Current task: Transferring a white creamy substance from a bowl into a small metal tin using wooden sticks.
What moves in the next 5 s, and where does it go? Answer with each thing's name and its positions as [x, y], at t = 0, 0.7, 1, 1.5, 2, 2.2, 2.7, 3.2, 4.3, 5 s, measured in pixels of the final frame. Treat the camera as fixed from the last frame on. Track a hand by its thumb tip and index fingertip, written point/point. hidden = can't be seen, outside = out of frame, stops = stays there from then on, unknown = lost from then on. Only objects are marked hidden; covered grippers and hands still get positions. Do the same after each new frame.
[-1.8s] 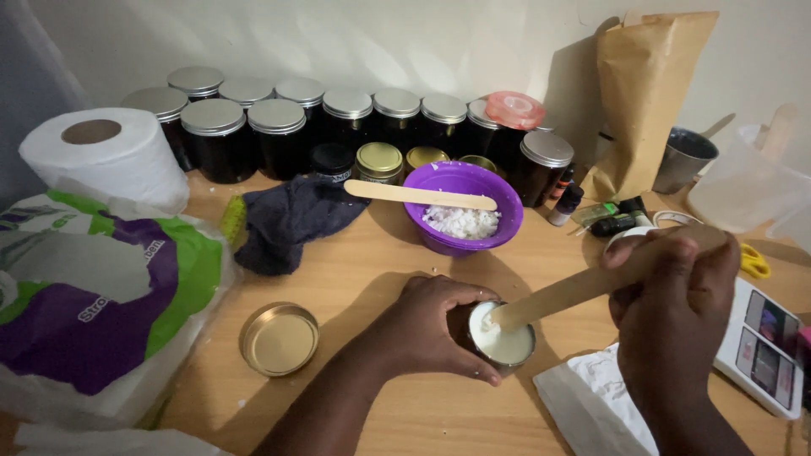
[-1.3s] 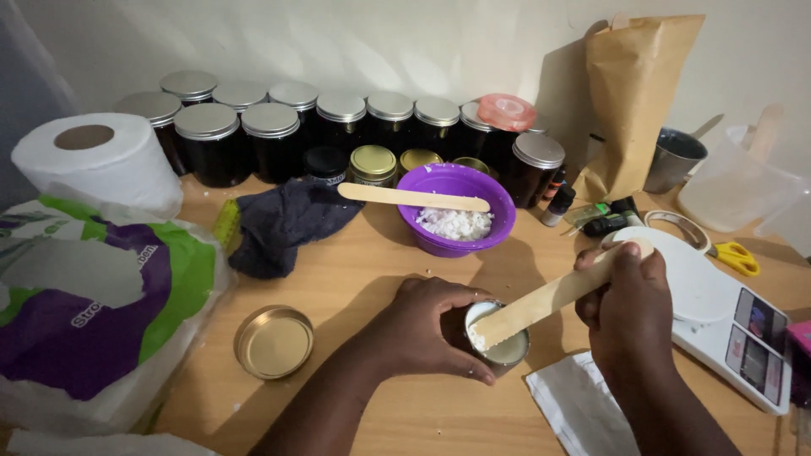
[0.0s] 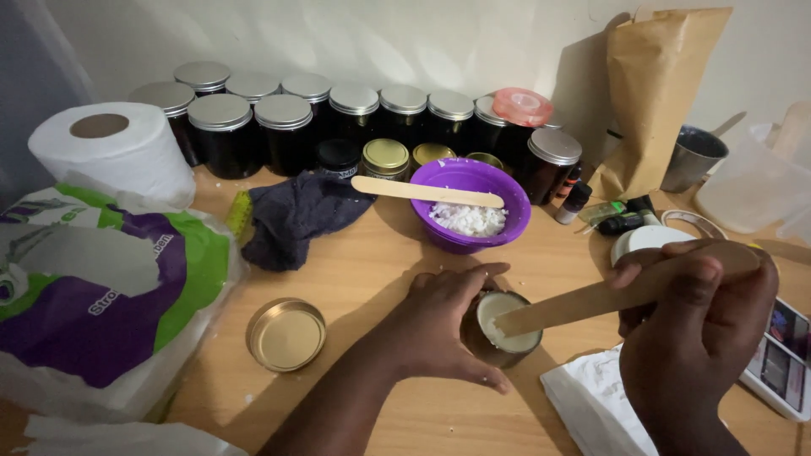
wide wooden stick: [627, 293] [646, 295] [637, 286] [610, 274] [587, 292] [642, 278] [652, 298] [614, 274] [638, 303] [614, 277]
left hand: [504, 393]/[508, 268] [498, 378]/[504, 300] [497, 380]/[509, 300] [499, 385]/[510, 304] [499, 386]/[512, 303] [482, 368]/[511, 265] [497, 385]/[504, 304] [498, 387]/[506, 311] [489, 377]/[502, 297] [494, 379]/[503, 290]
right hand: [711, 253]/[691, 253] [728, 259]/[685, 301] [701, 265]/[741, 250] [683, 232]/[672, 240] [682, 249]/[655, 258] [736, 238]/[721, 248] [725, 258]/[645, 313] [682, 236]/[673, 242] [704, 286]/[713, 300] [693, 242]/[675, 257]

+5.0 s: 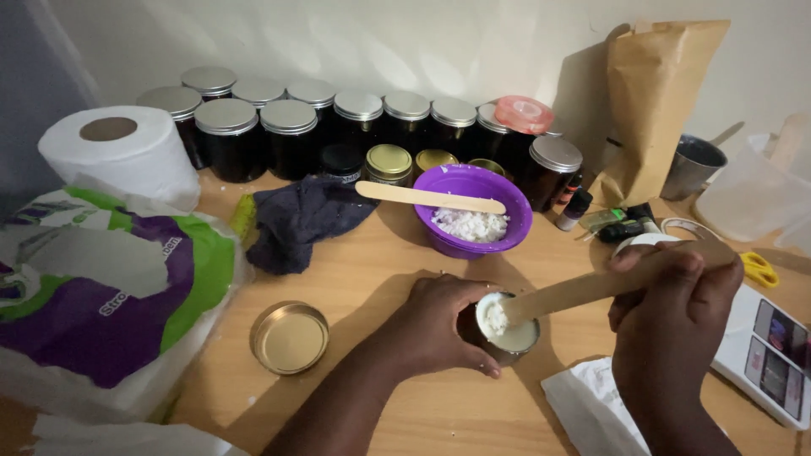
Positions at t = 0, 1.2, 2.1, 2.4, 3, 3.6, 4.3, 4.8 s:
wide wooden stick: [618, 282] [646, 295] [586, 292] [624, 288] [651, 298] [619, 281] [652, 297] [639, 304]
left hand: [499, 383]/[507, 294] [500, 400]/[505, 269] [495, 378]/[506, 290] [492, 378]/[506, 284] [498, 378]/[504, 275] [496, 374]/[506, 287] [499, 379]/[511, 301] [483, 373]/[516, 278]
right hand: [696, 249]/[678, 264] [726, 272]/[707, 275] [664, 257]/[644, 261] [717, 244]/[693, 258] [731, 279]/[719, 284] [699, 243]/[677, 259] [744, 274]/[720, 272] [710, 296]/[695, 289]

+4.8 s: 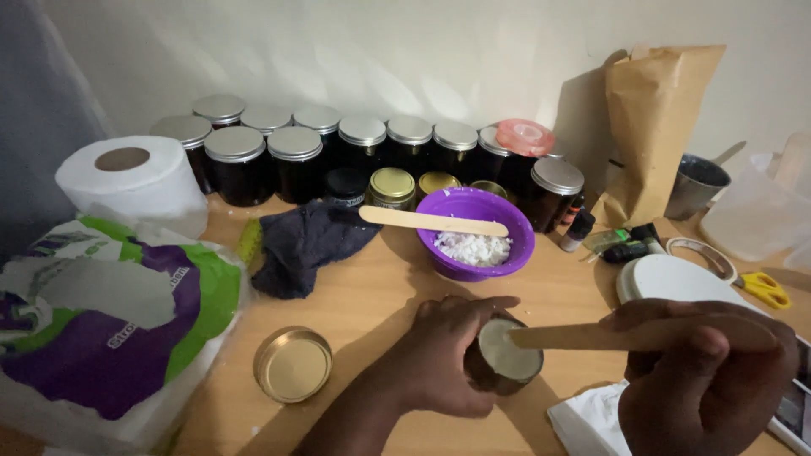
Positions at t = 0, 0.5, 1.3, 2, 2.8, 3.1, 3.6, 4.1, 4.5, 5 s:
wide wooden stick: [642, 336] [629, 331] [631, 334] [618, 357] [591, 311] [628, 316] [651, 353] [637, 342] [623, 309] [637, 324]
left hand: [488, 401]/[520, 303] [497, 407]/[509, 330] [499, 409]/[511, 327] [502, 409]/[512, 344] [507, 420]/[514, 334] [501, 421]/[519, 328] [501, 418]/[511, 334] [500, 411]/[517, 334] [507, 419]/[511, 336] [502, 415]/[510, 284]
right hand: [713, 330]/[699, 321] [702, 331]/[678, 314] [707, 328]/[678, 325] [628, 380]/[623, 348] [670, 269]/[647, 284] [721, 273]/[699, 286] [732, 340]/[654, 356] [698, 328]/[675, 340] [698, 267]/[679, 283] [719, 293]/[688, 295]

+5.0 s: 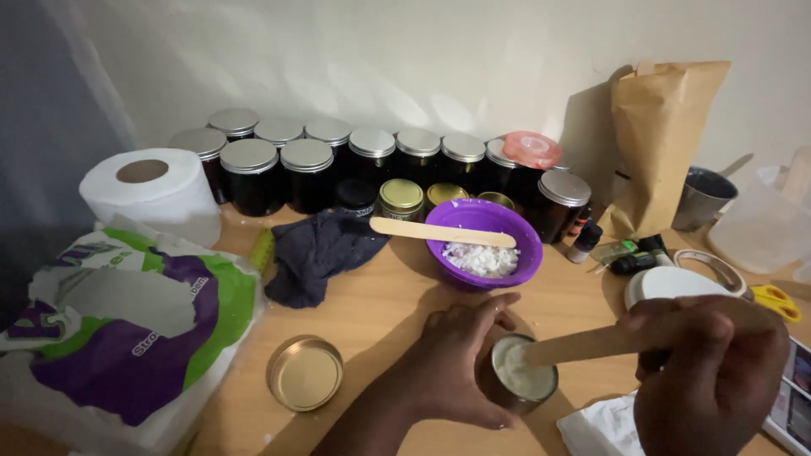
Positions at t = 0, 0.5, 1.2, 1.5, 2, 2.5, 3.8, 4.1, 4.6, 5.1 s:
wide wooden stick: [646, 337] [655, 360] [625, 356] [635, 325] [635, 326] [639, 373] [615, 327] [640, 340] [635, 346] [623, 329]
left hand: [512, 427]/[518, 295] [514, 421]/[516, 343] [506, 418]/[525, 352] [510, 421]/[516, 339] [497, 407]/[527, 304] [513, 423]/[513, 320] [507, 413]/[520, 341] [513, 420]/[505, 327] [520, 399]/[520, 326] [523, 406]/[520, 328]
right hand: [727, 308]/[697, 309] [725, 354]/[697, 352] [673, 343]/[663, 353] [713, 294]/[695, 305] [717, 280]/[687, 295] [645, 392]/[628, 354] [692, 290]/[666, 295] [714, 317]/[688, 315] [672, 328]/[702, 308] [680, 302]/[678, 295]

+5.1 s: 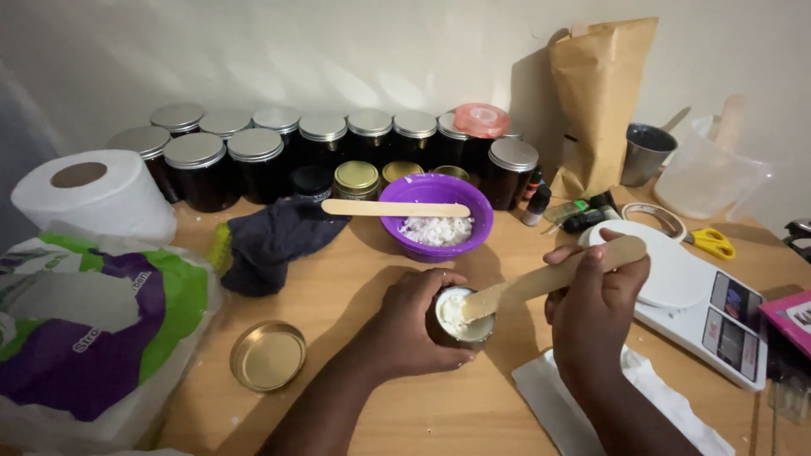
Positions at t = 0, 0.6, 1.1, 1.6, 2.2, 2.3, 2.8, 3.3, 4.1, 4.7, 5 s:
wide wooden stick: [555, 276] [544, 277] [564, 289] [551, 298] [545, 273] [547, 268] [529, 268] [537, 272] [541, 279] stops
left hand: [470, 357]/[465, 287] [469, 355]/[455, 272] [464, 355]/[451, 272] [464, 356]/[455, 277] [454, 350]/[459, 280] [453, 353]/[463, 280] [457, 355]/[456, 272] [462, 357]/[457, 273] [462, 354]/[466, 269] [459, 320]/[467, 273] [447, 322]/[458, 266]
right hand: [601, 244]/[601, 239] [590, 253]/[598, 239] [592, 277]/[603, 265] [562, 295]/[559, 299] [571, 260]/[584, 259] [582, 246]/[587, 246] [568, 234]/[544, 248] [572, 247]/[558, 253] [580, 256]/[579, 253] [590, 254]/[589, 252] [583, 255]/[585, 252]

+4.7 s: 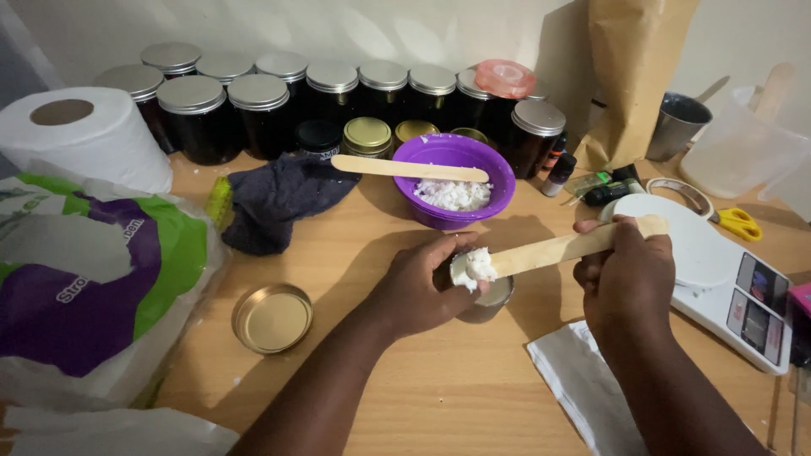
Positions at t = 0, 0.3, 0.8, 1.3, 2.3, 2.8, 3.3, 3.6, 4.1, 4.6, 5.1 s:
wide wooden stick: [570, 247] [568, 248] [575, 245] [576, 246] [567, 236] [571, 221] [571, 199] [560, 192] [533, 208] [554, 215] [574, 212]
wide wooden stick: [409, 168] [409, 168] [409, 168] [409, 168] [409, 168] [393, 167] [393, 183] [402, 189] [414, 194] [408, 192] [398, 188]
left hand: [479, 288]/[487, 239] [466, 289]/[478, 231] [457, 248]/[474, 230] [493, 324]/[476, 234] [380, 192]/[368, 169] [353, 182]/[344, 153] [373, 184]/[336, 177] [389, 183]/[390, 186] [398, 199]/[404, 188] [392, 193]/[398, 182] [384, 187]/[397, 191]
right hand: [624, 224]/[623, 222] [616, 224]/[618, 222] [625, 219]/[625, 221] [621, 210]/[626, 216] [613, 235]/[629, 228] [623, 227]/[637, 226] [620, 218]/[605, 196] [617, 211]/[596, 189] [551, 210]/[548, 220] [582, 203]/[565, 228] [614, 206]/[601, 222]

